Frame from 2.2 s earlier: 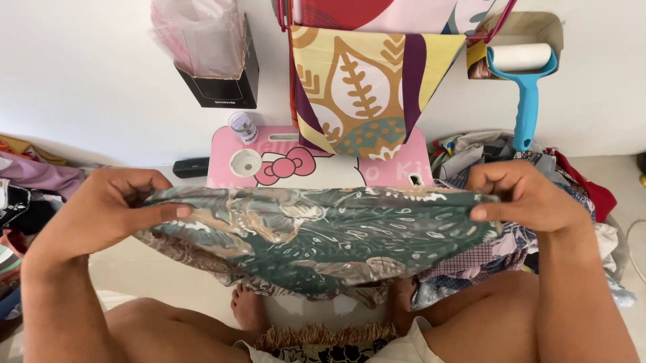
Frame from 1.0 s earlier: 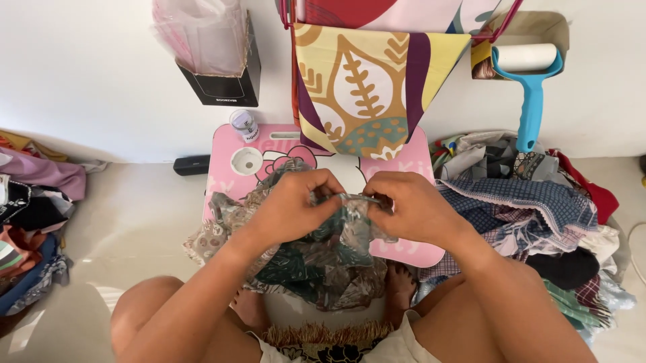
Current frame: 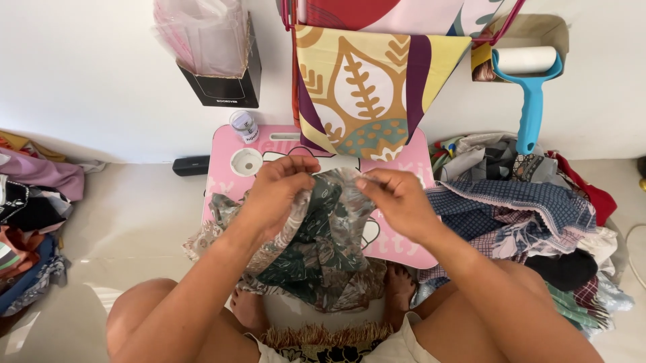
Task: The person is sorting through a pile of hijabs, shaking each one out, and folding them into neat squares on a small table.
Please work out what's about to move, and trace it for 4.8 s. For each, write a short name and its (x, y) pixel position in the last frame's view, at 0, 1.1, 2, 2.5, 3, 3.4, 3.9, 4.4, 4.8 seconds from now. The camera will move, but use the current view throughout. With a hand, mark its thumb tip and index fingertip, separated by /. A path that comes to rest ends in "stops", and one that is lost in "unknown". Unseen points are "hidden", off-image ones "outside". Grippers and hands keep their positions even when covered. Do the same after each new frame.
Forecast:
green and brown patterned hijab: (308, 242) (310, 258) (310, 258) (310, 254) (308, 256) (309, 256) (311, 259) (310, 256) (308, 247)
left hand: (312, 185)/(319, 163) (344, 199)/(343, 173) (347, 205)/(355, 184) (342, 195)/(335, 196) (340, 190)/(332, 189) (337, 195)/(340, 192) (342, 194)/(345, 191) (338, 185)/(339, 186) (317, 164)/(316, 161)
right hand: (365, 183)/(358, 188) (353, 188)/(349, 174) (360, 193)/(358, 167) (344, 205)/(359, 179) (336, 210)/(355, 194) (333, 210)/(343, 209) (339, 212)/(338, 210) (344, 228)/(346, 228) (342, 240)/(363, 251)

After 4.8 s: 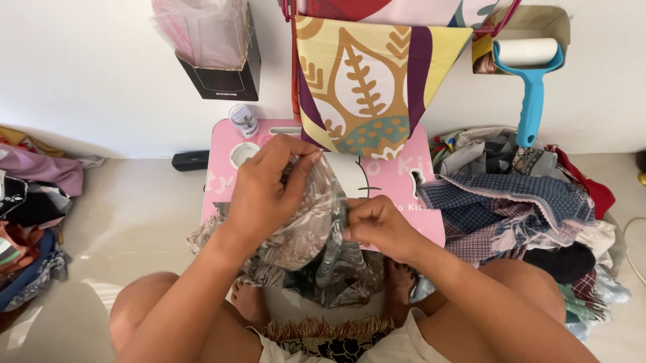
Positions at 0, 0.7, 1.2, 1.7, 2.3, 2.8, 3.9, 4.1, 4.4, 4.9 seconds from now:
green and brown patterned hijab: (308, 240) (313, 261) (293, 221) (272, 214) (304, 247) (306, 247) (300, 242) (299, 236) (297, 229) (288, 227)
left hand: (317, 157)/(315, 154) (357, 195)/(364, 195) (225, 137)/(216, 139) (89, 106)/(83, 114) (341, 185)/(343, 179) (349, 171)/(350, 168) (342, 157)/(339, 155) (326, 148)/(324, 144) (265, 130)/(262, 127) (253, 132)/(249, 130)
right hand: (342, 233)/(363, 244) (333, 222)/(329, 221) (347, 229)/(359, 231) (396, 223)/(395, 232) (349, 219)/(367, 211) (344, 202)/(351, 193) (324, 250)/(312, 242) (321, 259)/(308, 253) (348, 237)/(356, 240) (342, 229)/(352, 224)

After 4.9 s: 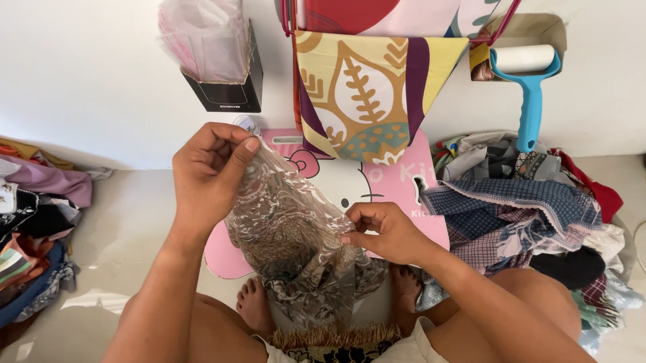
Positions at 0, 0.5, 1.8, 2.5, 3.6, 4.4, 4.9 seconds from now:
green and brown patterned hijab: (291, 237) (290, 237) (279, 236) (285, 223) (280, 221) (223, 224) (233, 218)
left hand: (255, 145)/(252, 143) (252, 145)/(249, 141) (211, 120)/(209, 116) (150, 118)/(144, 117) (225, 52)/(217, 54) outside outside
right hand: (345, 238)/(354, 233) (346, 233)/(348, 231) (344, 271)/(347, 272) (348, 230)/(356, 230) (313, 254)/(309, 244) (348, 241)/(355, 252) (392, 214)/(403, 226)

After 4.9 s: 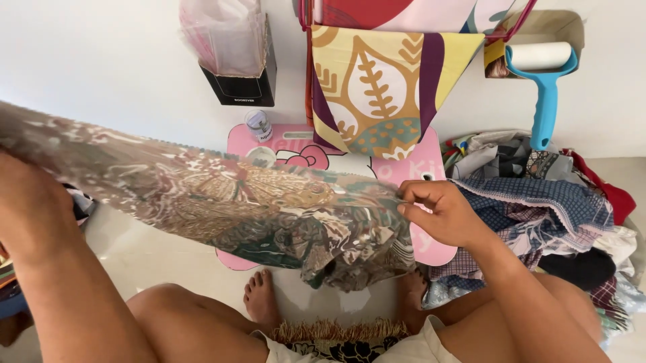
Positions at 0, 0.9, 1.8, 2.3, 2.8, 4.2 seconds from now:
green and brown patterned hijab: (247, 207) (330, 256) (325, 226) (313, 226) (324, 226) (321, 254)
left hand: (1, 97)/(20, 128) (363, 226)/(376, 203) (326, 173)/(331, 176) (307, 162)/(306, 157) (253, 179)/(256, 184) (371, 227)/(362, 219)
right hand: (402, 208)/(413, 219) (378, 218)/(398, 225) (351, 234)/(339, 216) (342, 282)/(347, 277) (406, 222)/(421, 230) (373, 230)/(381, 225)

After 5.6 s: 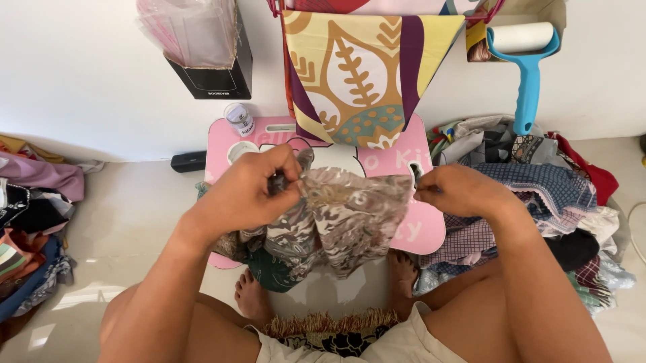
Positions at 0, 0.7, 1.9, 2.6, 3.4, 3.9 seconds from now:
green and brown patterned hijab: (318, 222) (302, 230) (288, 242) (287, 241) (296, 231) (302, 250)
left hand: (300, 190)/(292, 182) (288, 210)/(280, 209) (272, 222)/(258, 212) (259, 233)/(245, 223) (237, 210)/(234, 210) (338, 230)/(327, 204)
right hand: (417, 198)/(420, 201) (345, 218)/(348, 204) (312, 252)/(310, 248) (320, 236)/(323, 231) (367, 212)/(373, 205) (361, 204)/(367, 199)

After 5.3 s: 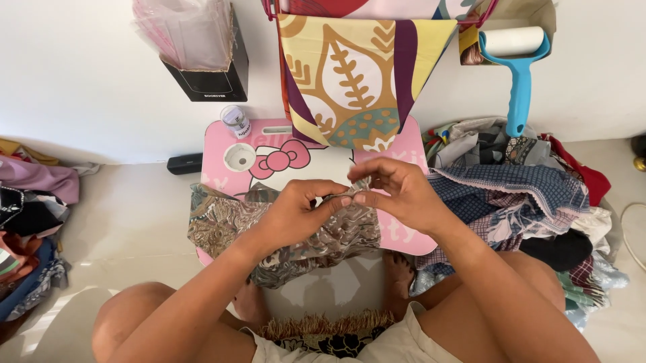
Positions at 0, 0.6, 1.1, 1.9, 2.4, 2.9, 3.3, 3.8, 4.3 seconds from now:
green and brown patterned hijab: (308, 242) (309, 239) (313, 227) (319, 219) stops
left hand: (347, 193)/(357, 194) (333, 197)/(341, 193) (306, 196)/(304, 185) (297, 193)/(283, 195) (305, 214)/(293, 200) (305, 201)/(288, 194) (304, 199)/(289, 203) (305, 207)/(291, 207) (298, 194)/(287, 211)
right hand: (356, 200)/(355, 172) (373, 181)/(375, 184) (397, 170)/(397, 166) (427, 151)/(434, 146) (432, 154)/(439, 148) (441, 149)/(452, 142) (442, 149)/(454, 141) (441, 150)/(452, 142) (438, 155)/(448, 147)

